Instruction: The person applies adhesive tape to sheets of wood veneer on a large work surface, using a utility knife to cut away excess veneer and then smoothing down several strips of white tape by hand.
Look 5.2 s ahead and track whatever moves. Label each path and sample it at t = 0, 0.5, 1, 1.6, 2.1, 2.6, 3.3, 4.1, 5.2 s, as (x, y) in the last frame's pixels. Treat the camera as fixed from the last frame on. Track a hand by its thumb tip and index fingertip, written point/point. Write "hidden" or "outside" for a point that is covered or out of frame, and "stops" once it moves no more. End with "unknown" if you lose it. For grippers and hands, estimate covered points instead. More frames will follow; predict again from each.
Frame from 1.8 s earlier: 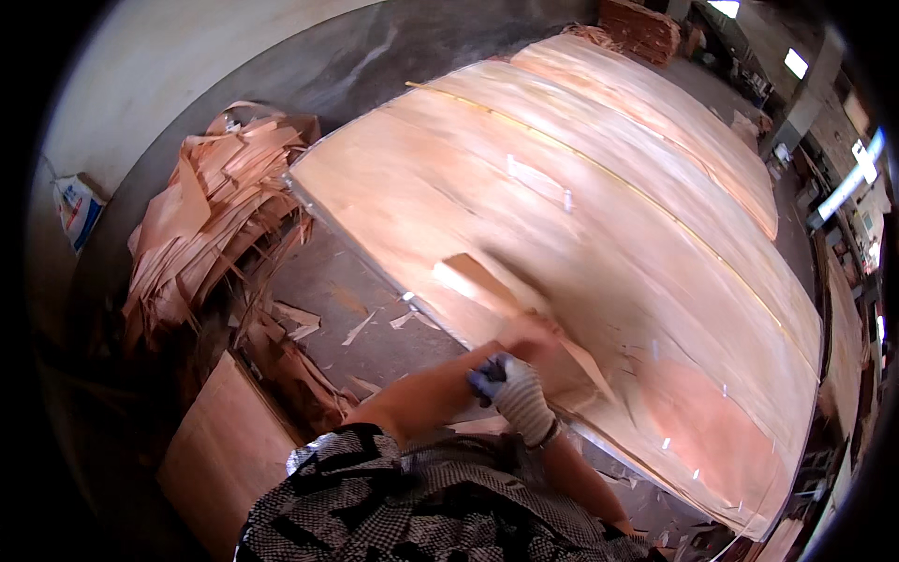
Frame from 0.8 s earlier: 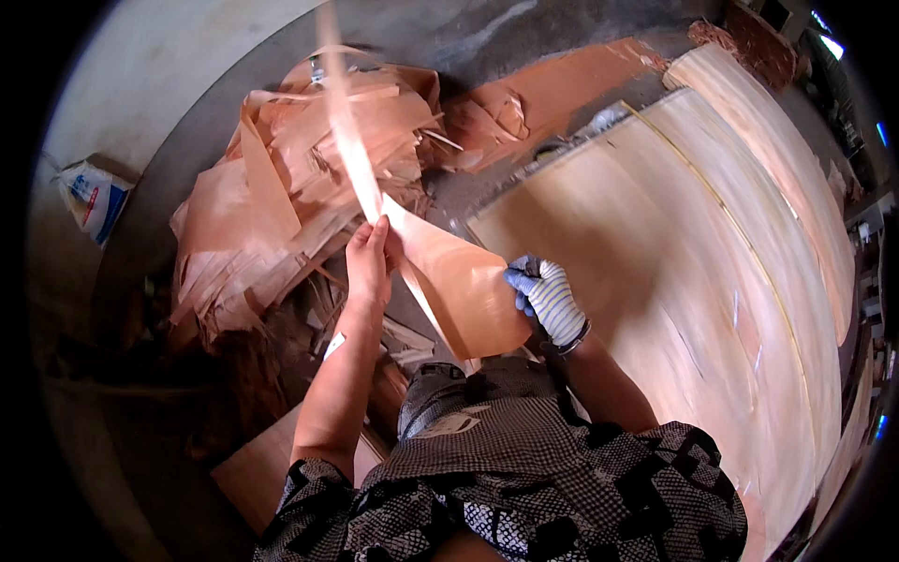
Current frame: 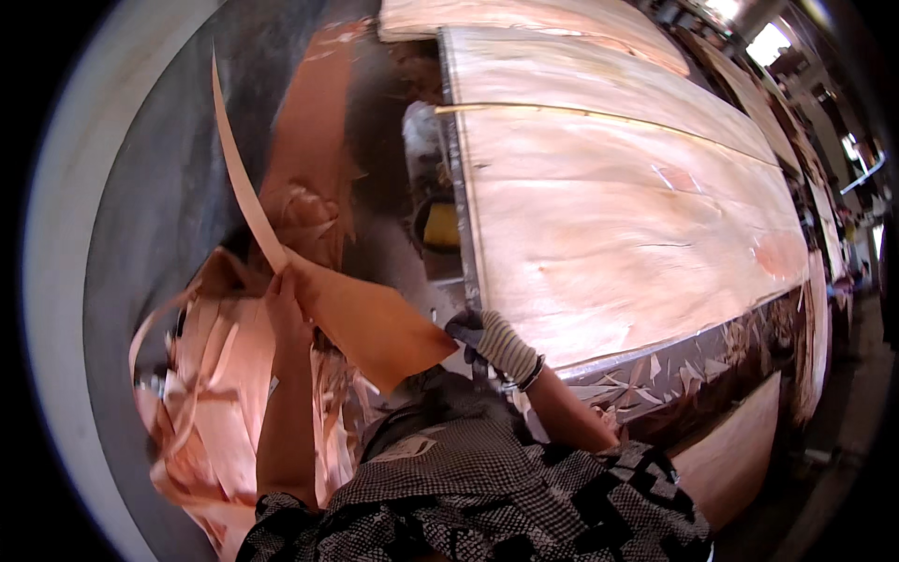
tapered reddish veneer offcut: (344, 309) (384, 203) (368, 123) (340, 101) hidden hidden hidden hidden hidden
long bamboo stick: (632, 121) (632, 121) (632, 121) (632, 121) (632, 121) (632, 121) (632, 121) (632, 121) (576, 77)
dark utility knife: hidden hidden hidden (437, 191) (452, 216) (456, 196) (468, 198) (481, 200) hidden
short piece of white tape: (274, 385) hidden hidden hidden (316, 126) (384, 160) (409, 122) (482, 203) (480, 173)
left hand: (286, 269)/(294, 266) (349, 152)/(352, 148) (351, 88)/(357, 89) (326, 70)/(330, 73) (390, 134)/(406, 126) (452, 179)/(474, 181) (451, 191)/(479, 190) (455, 181)/(474, 190) (461, 114)/(474, 115)
right hand: (451, 331)/(448, 331) (451, 238)/(448, 243) (412, 176)/(419, 178) (470, 168)/(467, 170) (492, 189)/(491, 193) (491, 184)/(493, 187) (407, 123)/(419, 118) (483, 194)/(492, 204) (439, 161)/(458, 163)

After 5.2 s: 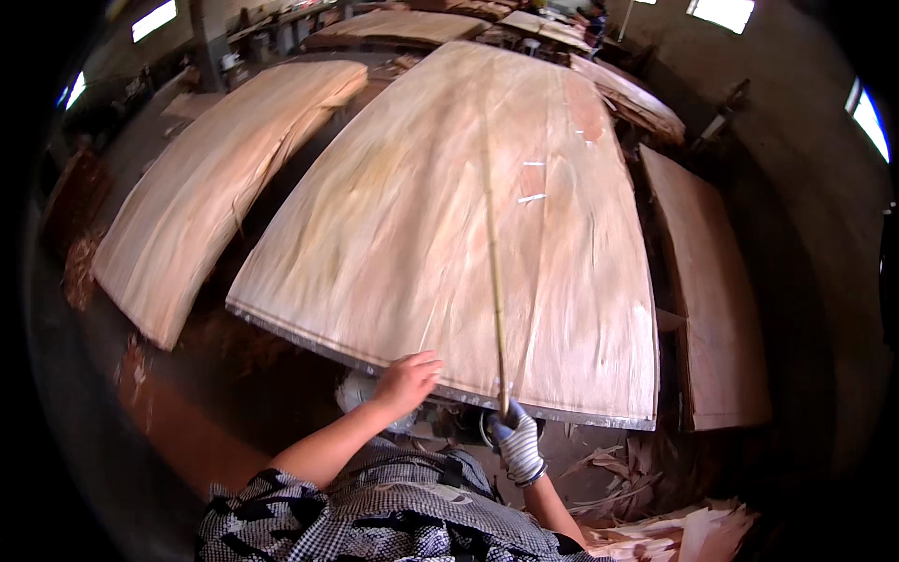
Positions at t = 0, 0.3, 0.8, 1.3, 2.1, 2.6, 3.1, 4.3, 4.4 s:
long bamboo stick: (493, 239) (324, 282) (225, 305) (372, 408) (622, 393) hidden hidden hidden hidden
large veneer sheet with taped patches: (464, 211) (464, 211) (470, 200) (458, 187) (556, 217) (650, 251) (687, 284) (715, 300) (714, 300)
dark utility knife: hidden hidden hidden hidden (606, 454) (731, 437) (772, 422) hidden hidden
left hand: (435, 379)/(440, 364) (303, 305)/(303, 282) (285, 303)/(287, 306) (224, 262)/(239, 258) (429, 331)/(435, 337) (632, 376)/(629, 383) (696, 394)/(689, 396) (687, 410)/(682, 410) (691, 405)/(685, 406)
right hand: (491, 424)/(494, 404) (422, 481)/(428, 472) (364, 507)/(377, 496) (380, 483)/(389, 481) (617, 411)/(609, 414) (739, 410)/(736, 411) (775, 408)/(773, 409) (788, 394)/(787, 394) (783, 394)/(783, 395)

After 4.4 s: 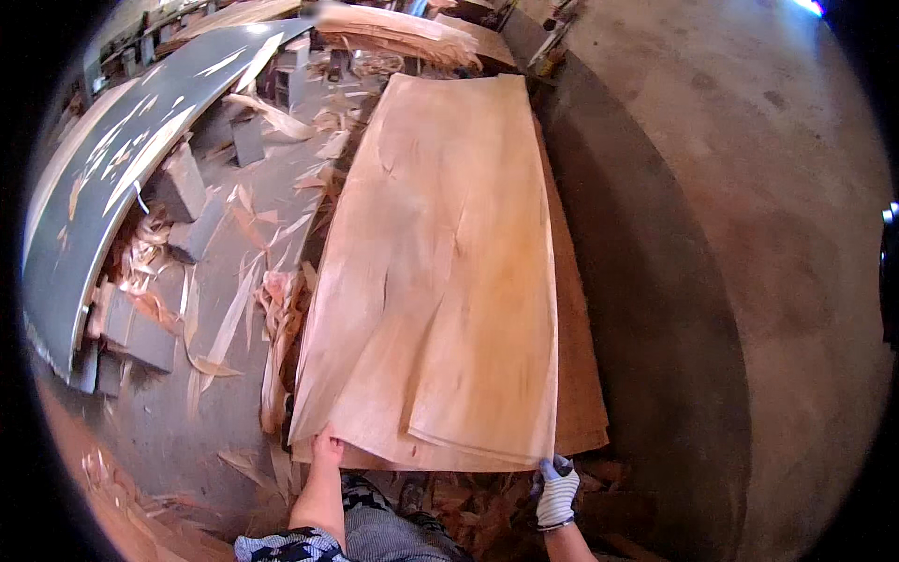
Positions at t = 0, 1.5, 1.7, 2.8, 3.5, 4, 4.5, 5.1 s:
long bamboo stick: hidden hidden hidden (493, 487) (568, 433) (614, 392) (607, 319) (536, 265)
large veneer sheet with taped patches: (442, 253) (402, 353) (407, 373) (452, 336) (476, 322) (500, 292) (409, 154) (409, 154)
left hand: (329, 427)/(328, 425) (315, 441)/(317, 444) (305, 449)/(306, 450) (420, 470)/(424, 456) (402, 475)/(400, 456) (398, 496)/(391, 489) (428, 510)/(417, 506) (344, 542)/(339, 539)
right hand: (545, 462)/(548, 460) (545, 455)/(547, 448) (542, 453)/(543, 448) (486, 531)/(488, 526) (581, 488)/(575, 487) (620, 482)/(623, 485) (621, 490)/(623, 490) (562, 436)/(562, 441)

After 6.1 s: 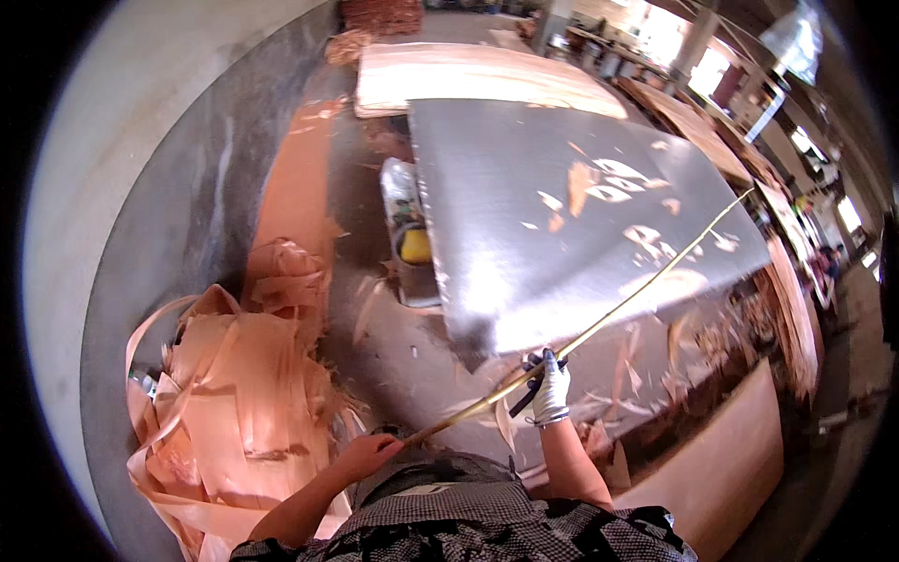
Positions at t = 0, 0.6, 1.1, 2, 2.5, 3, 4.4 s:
long bamboo stick: (618, 306) (524, 172) (432, 83) (409, 57) (408, 61) (399, 68) (466, 64)
large cracked veneer sheet: (492, 77) (492, 77) (492, 77) (492, 77) (492, 77) (492, 77) (421, 71)
dark utility knife: (525, 398) (424, 216) hidden hidden hidden hidden hidden
left hand: (397, 445)/(392, 449) (317, 229)/(317, 239) (284, 144)/(283, 150) (322, 74)/(321, 79) (342, 66)/(341, 71) (334, 71)/(336, 74) (367, 60)/(367, 63)
right hand: (546, 354)/(543, 355) (437, 180)/(440, 185) (363, 99)/(367, 102) (376, 94)/(378, 95) (363, 100)/(365, 102) (349, 122)/(353, 127) (341, 93)/(342, 95)

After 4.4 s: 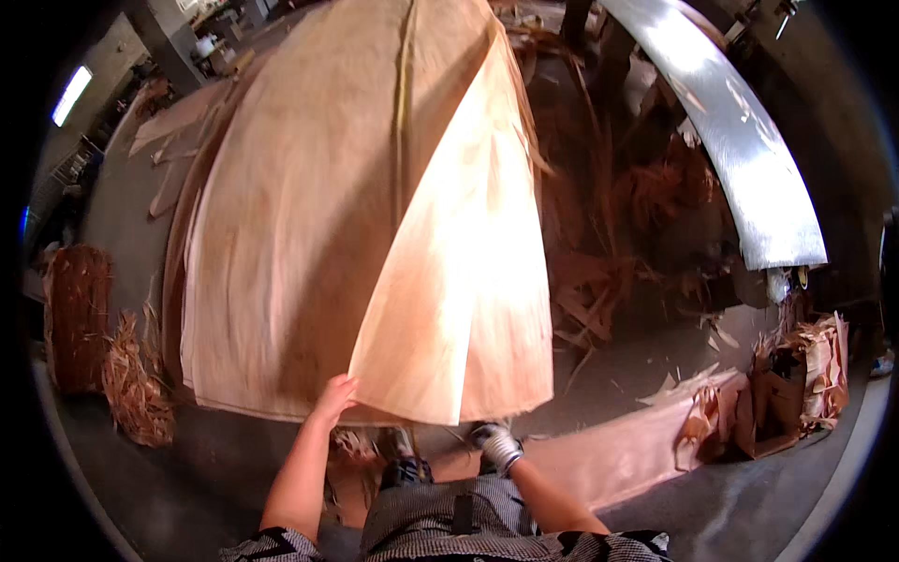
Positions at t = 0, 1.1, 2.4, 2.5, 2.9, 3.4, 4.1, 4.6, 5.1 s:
long bamboo stick: (402, 119) hidden (839, 316) hidden hidden hidden hidden hidden (823, 279)
large cracked veneer sheet: (435, 225) (330, 233) (674, 171) (698, 168) (753, 158) (744, 147) (731, 151) (736, 169) (740, 151)
dark utility knife: hidden (470, 487) (806, 369) (817, 353) (846, 302) (827, 279) hidden hidden hidden
left hand: (355, 384)/(361, 383) (259, 395)/(280, 393) (623, 335)/(628, 342) (659, 321)/(663, 329) (776, 263)/(775, 266) (762, 257)/(764, 264) (715, 267)/(706, 265) (709, 265)/(701, 264) (736, 268)/(729, 268)
right hand: (475, 440)/(473, 436) (465, 431)/(475, 438) (811, 335)/(811, 339) (824, 320)/(824, 326) (844, 273)/(845, 277) (822, 253)/(824, 257) (808, 259)/(808, 264) (812, 255)/(815, 259) (801, 322)/(800, 323)

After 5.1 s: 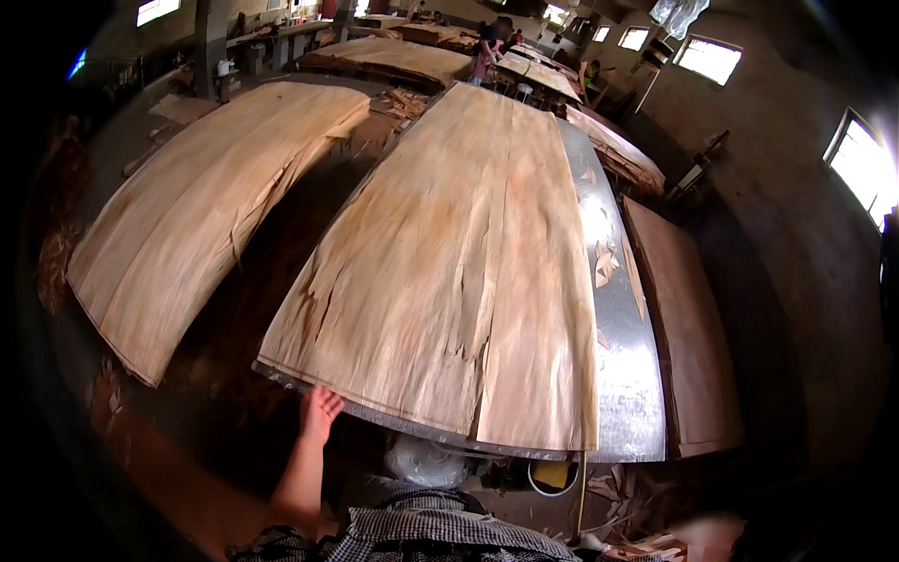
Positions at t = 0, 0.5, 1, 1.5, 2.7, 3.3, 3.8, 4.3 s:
long bamboo stick: (582, 485) (591, 454) (627, 451) hidden (613, 337) (606, 345) stops
large cracked veneer sheet: (449, 260) (481, 253) (512, 264) (497, 268) (488, 319) stops
long white tape strip: hidden hidden hidden hidden hidden (458, 454) (462, 526) (532, 510)
left hand: (318, 386)/(327, 388) (369, 401)/(371, 398) (355, 404)/(355, 403) (354, 399)/(355, 398) (461, 420)/(454, 392) (435, 463)/(435, 448) (462, 537)/(447, 530) (503, 519)/(496, 516)
right hand: (567, 535)/(569, 536) (569, 465)/(571, 468) (614, 452)/(617, 448) (620, 449)/(621, 446) (610, 434)/(613, 430) (507, 546)/(503, 535) (526, 527)/(522, 522) (519, 529)/(509, 518)

